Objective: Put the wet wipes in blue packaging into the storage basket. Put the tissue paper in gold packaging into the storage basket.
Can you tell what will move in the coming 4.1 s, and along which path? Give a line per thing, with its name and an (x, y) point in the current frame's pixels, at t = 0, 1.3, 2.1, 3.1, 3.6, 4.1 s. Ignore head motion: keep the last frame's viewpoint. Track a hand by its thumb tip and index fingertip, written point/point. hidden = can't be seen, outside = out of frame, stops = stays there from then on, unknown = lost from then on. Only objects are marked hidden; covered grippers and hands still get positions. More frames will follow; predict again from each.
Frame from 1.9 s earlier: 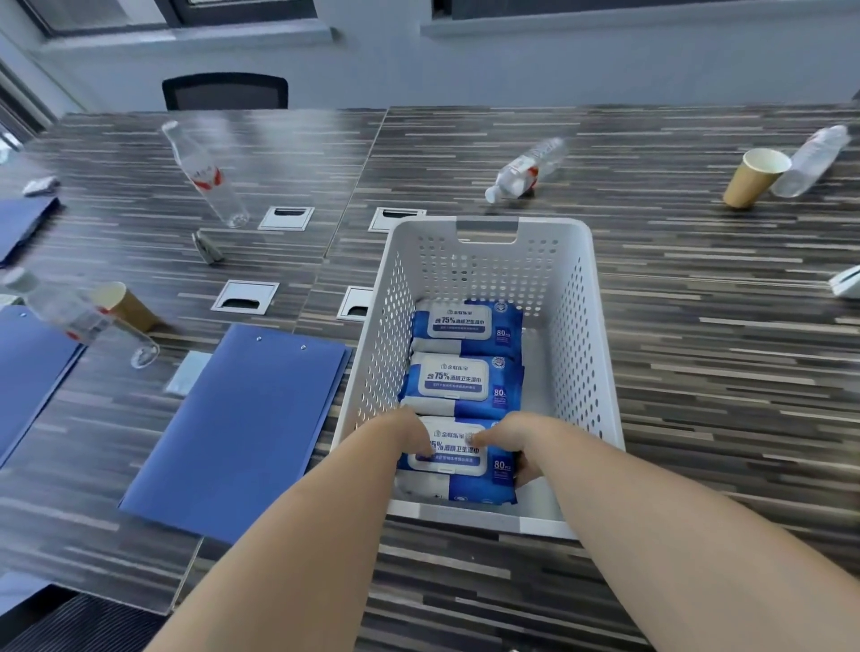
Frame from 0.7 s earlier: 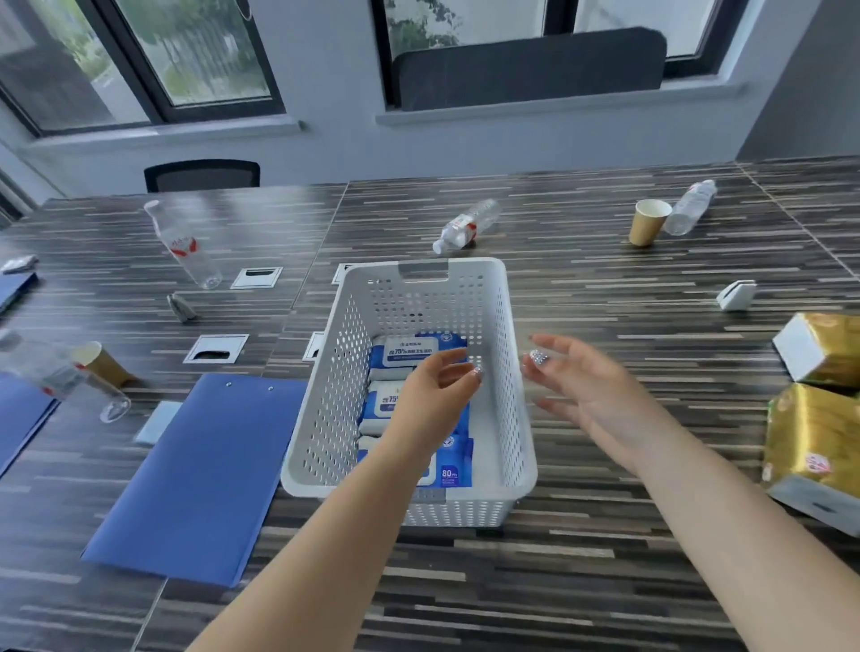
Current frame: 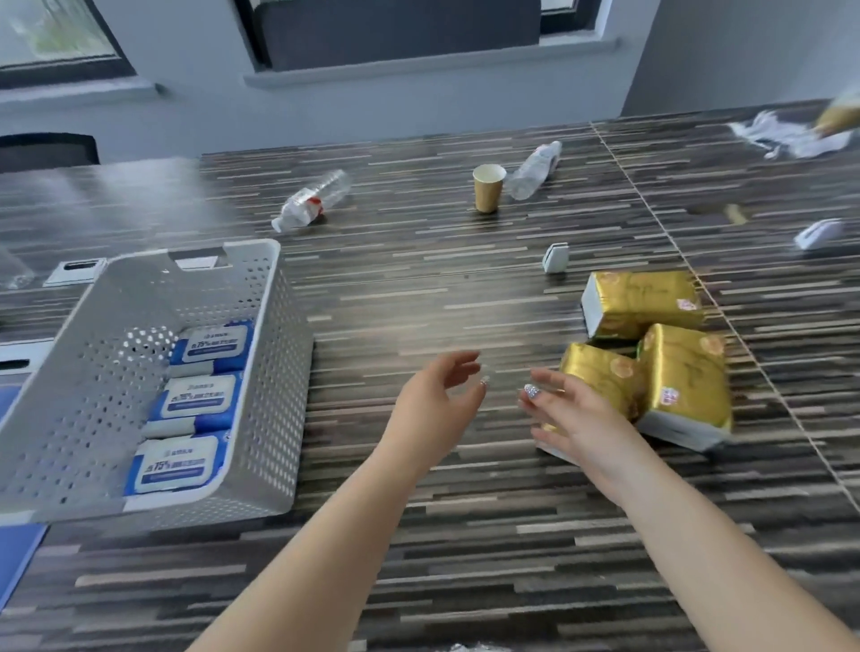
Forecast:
gold tissue pack: (598, 387) (553, 390) (509, 390) (509, 417) (495, 409) (395, 352)
left hand: (484, 384)/(479, 353) (561, 373)/(524, 382) (442, 369)/(452, 365) (500, 419)/(477, 400) (485, 424)/(465, 402) (339, 384)/(336, 346)
right hand: (527, 391)/(523, 372) (583, 381)/(590, 358) (577, 383)/(557, 348) (562, 364)/(545, 372) (550, 392)/(525, 373) (407, 361)/(404, 325)

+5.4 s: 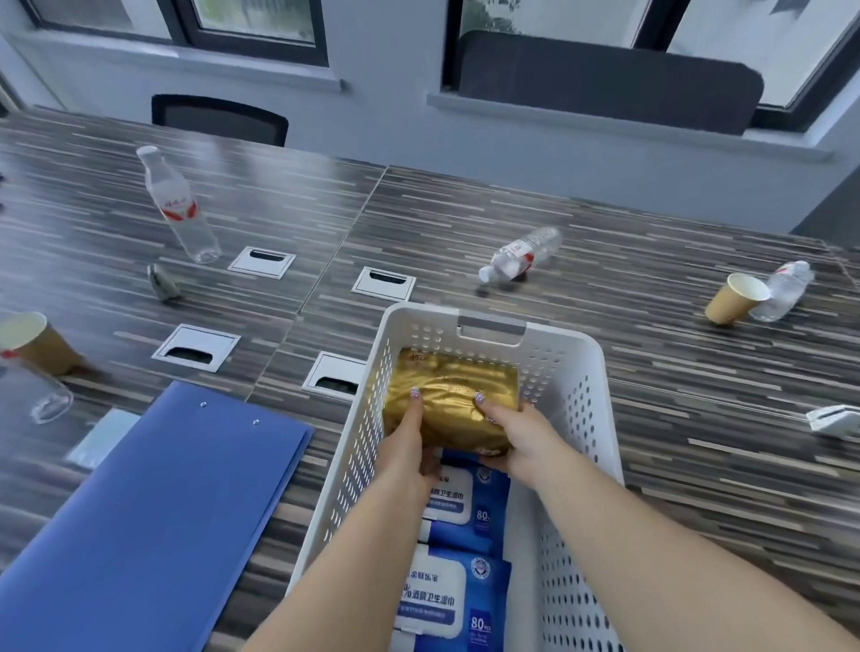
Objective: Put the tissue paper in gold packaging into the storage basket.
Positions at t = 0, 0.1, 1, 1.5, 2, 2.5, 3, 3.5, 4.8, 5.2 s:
left hand: (422, 392)/(423, 417) (421, 390)/(421, 419) (464, 431)/(453, 435) (801, 562)/(746, 519) outside outside outside outside outside/(813, 604) outside
right hand: (472, 399)/(479, 398) (473, 398)/(481, 396) (534, 406)/(523, 389) (830, 550)/(774, 549) outside outside outside outside outside outside

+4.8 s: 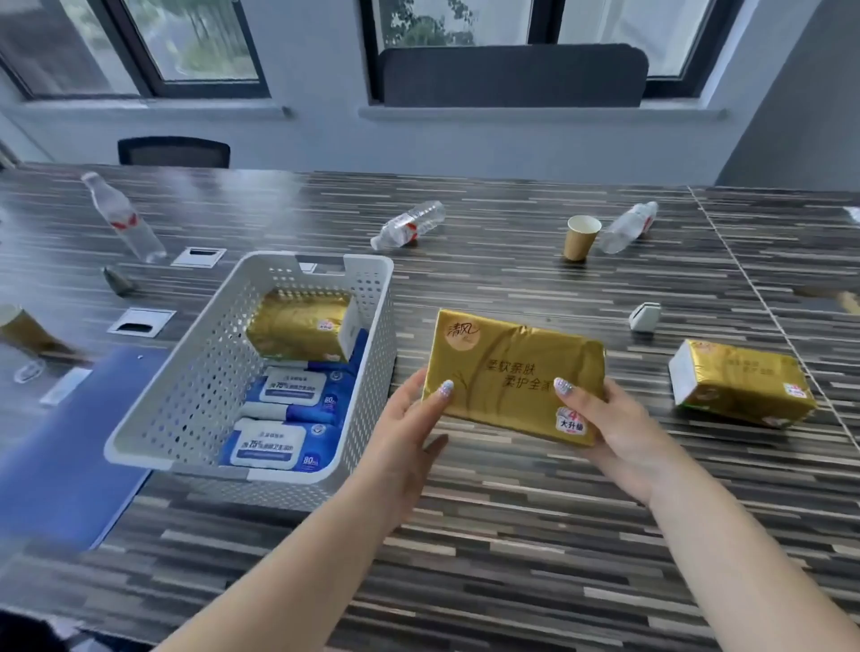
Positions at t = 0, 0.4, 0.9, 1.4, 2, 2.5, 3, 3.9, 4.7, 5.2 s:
gold tissue pack: (516, 378) (474, 398) (450, 382) (399, 358) (280, 343) (302, 359) (293, 371) (270, 367) stops
left hand: (455, 393)/(449, 374) (417, 354)/(430, 351) (378, 335)/(406, 348) (319, 357)/(348, 343) (198, 338)/(230, 352) (250, 345)/(264, 375) (241, 355)/(256, 383) (305, 354)/(316, 355) (706, 407)/(710, 410) (716, 385)/(701, 388)
right hand: (559, 391)/(540, 363) (525, 372)/(506, 365) (504, 339)/(478, 349) (423, 355)/(422, 334) (279, 325)/(300, 329) (301, 351)/(315, 361) (300, 361)/(313, 365) (345, 349)/(359, 313) (787, 426)/(793, 397) (830, 404)/(843, 393)

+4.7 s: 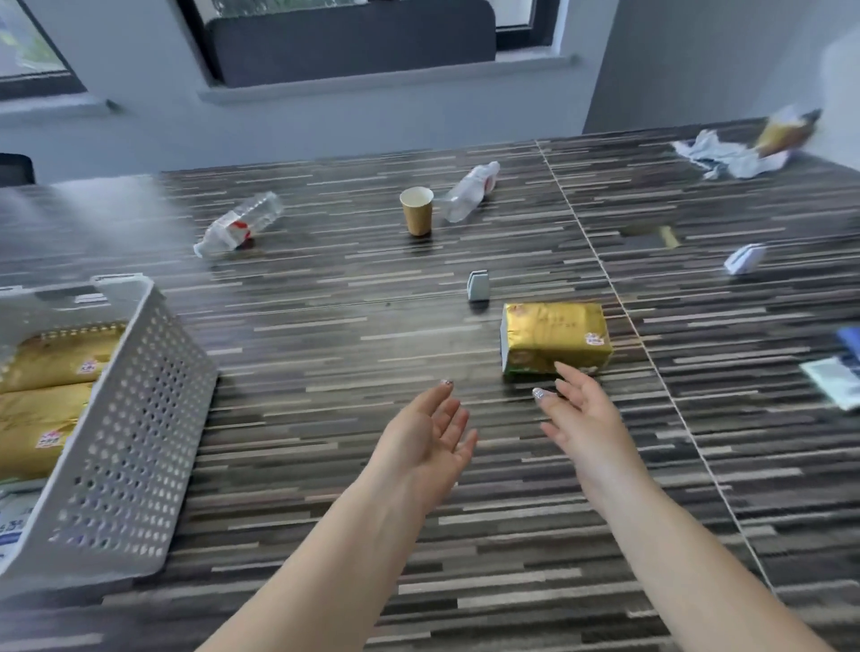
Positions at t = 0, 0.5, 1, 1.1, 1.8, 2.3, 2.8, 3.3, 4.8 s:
gold tissue pack: (555, 337) (555, 337) (552, 347) (552, 348) (479, 361) (227, 434) outside outside outside
left hand: (455, 391)/(459, 393) (510, 353)/(505, 356) (542, 331)/(530, 332) (539, 330)/(533, 331) (459, 328)/(454, 332) (150, 406)/(191, 391) outside outside outside
right hand: (536, 392)/(551, 359) (609, 352)/(629, 336) (582, 332)/(591, 326) (581, 332)/(585, 323) (532, 332)/(557, 310) (256, 395)/(278, 390) outside/(59, 415) outside (30, 467)/(40, 487)

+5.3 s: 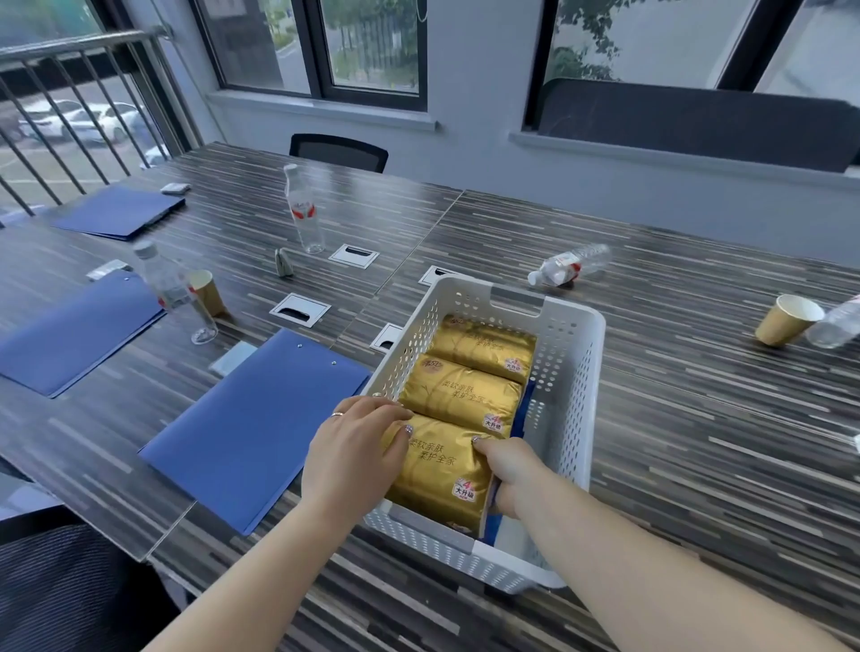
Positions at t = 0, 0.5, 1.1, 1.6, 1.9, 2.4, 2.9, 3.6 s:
white perforated storage basket: (473, 428) (473, 428) (455, 417) (513, 404) (549, 398) (560, 395) (561, 373) (565, 363)
gold tissue pack: (438, 468) (449, 502) (631, 480) stops
left hand: (406, 423)/(413, 412) (505, 441)/(505, 401) (596, 482)/(601, 404) (559, 465)/(617, 427) (531, 456)/(549, 428) (518, 420)/(500, 412) (513, 381)/(500, 377) (515, 368)/(498, 364)
right hand: (469, 441)/(468, 443) (549, 395)/(516, 362) (644, 448)/(613, 419) (666, 452)/(640, 445) (673, 495)/(662, 480) (632, 454)/(626, 445) (616, 418)/(606, 412) (614, 398)/(609, 394)

